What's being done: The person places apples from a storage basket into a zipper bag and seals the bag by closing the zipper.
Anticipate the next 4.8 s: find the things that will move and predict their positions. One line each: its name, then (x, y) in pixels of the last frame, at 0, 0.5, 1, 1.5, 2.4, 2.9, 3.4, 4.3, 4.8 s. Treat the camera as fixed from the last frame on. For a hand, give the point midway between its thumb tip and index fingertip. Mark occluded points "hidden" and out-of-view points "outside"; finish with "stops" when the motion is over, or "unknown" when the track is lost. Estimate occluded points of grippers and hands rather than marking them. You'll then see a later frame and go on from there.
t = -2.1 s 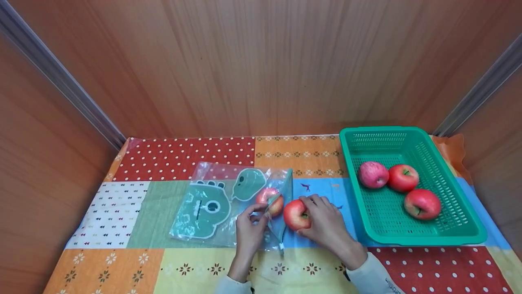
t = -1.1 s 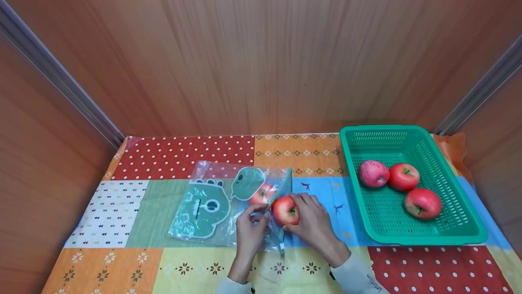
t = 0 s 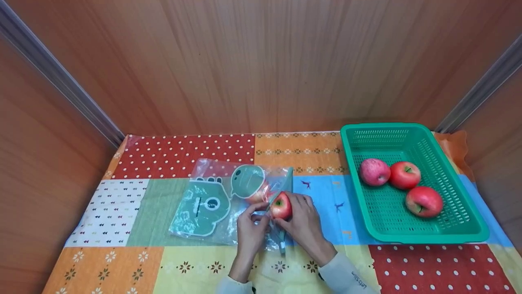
red-yellow apple: (281, 206) (278, 202) (274, 198) stops
right hand: (276, 206) (276, 203) (273, 200) (272, 199) (296, 204) (325, 195) (348, 185) (382, 163) (373, 170)

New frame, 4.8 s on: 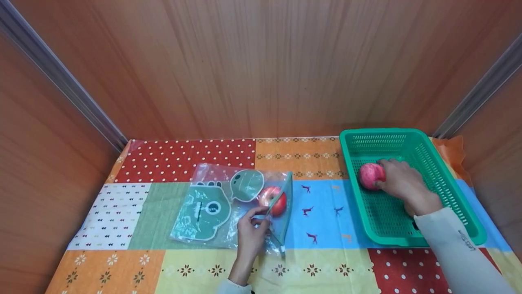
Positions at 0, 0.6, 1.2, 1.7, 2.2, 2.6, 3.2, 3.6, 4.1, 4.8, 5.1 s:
pinkish-red apple: (372, 176) (370, 174) (370, 173) (369, 177) (368, 178) (369, 180) (369, 182) (370, 184) (370, 187) (371, 190) (371, 192)
right hand: (371, 174) (366, 175) (368, 172) (363, 177) (361, 179) (363, 180) (360, 181) (361, 183) (362, 188) (363, 191) (363, 194)

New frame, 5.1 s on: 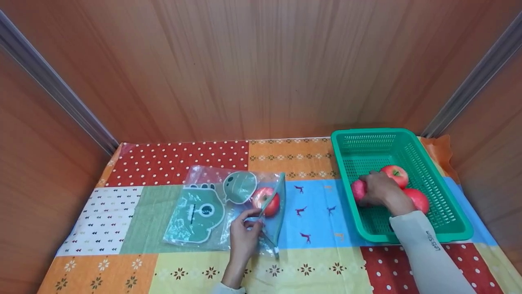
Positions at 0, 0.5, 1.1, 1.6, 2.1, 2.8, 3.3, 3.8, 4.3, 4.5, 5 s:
pinkish-red apple: (362, 191) (363, 193) (363, 193) (364, 192) (366, 182) (339, 192) (311, 209) (297, 215) (290, 215) (288, 215) (283, 214)
right hand: (355, 193) (356, 198) (357, 196) (360, 193) (365, 184) (338, 193) (308, 211) (293, 216) (286, 216) (284, 215) (277, 214)

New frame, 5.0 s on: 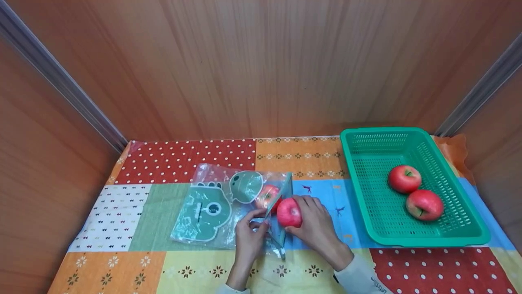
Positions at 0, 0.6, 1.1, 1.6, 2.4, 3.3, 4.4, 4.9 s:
pinkish-red apple: (290, 213) (284, 213) (282, 211) (280, 209) (274, 204) stops
right hand: (285, 214) (279, 212) (277, 211) (275, 208) (272, 205) (280, 207) (315, 214) (348, 206)

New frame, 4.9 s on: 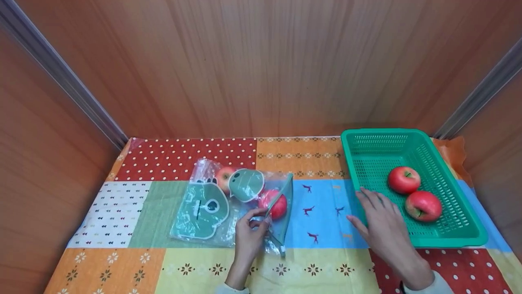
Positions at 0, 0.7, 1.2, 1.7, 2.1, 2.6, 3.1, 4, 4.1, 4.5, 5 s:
red-yellow apple: (423, 207) (421, 206) (420, 206) (420, 206) (419, 205) (419, 206) (420, 206) (414, 211) stops
right hand: (348, 206) (392, 201) (409, 203) (414, 206) (415, 204) (419, 203) (421, 206) (414, 211) stops

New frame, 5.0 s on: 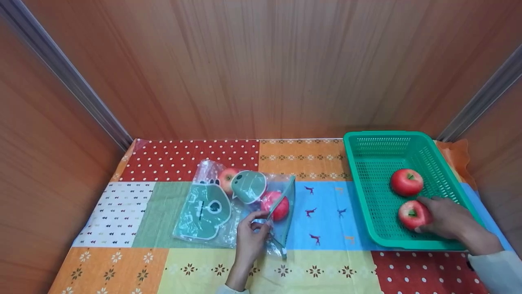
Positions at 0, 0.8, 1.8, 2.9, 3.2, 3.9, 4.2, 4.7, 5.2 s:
red-yellow apple: (414, 216) (406, 209) (386, 197) (325, 216) (316, 217) (301, 218) (299, 218) (295, 217) (288, 216)
right hand: (415, 216) (404, 211) (386, 201) (323, 219) (315, 220) (299, 220) (297, 219) (292, 218) (286, 216)

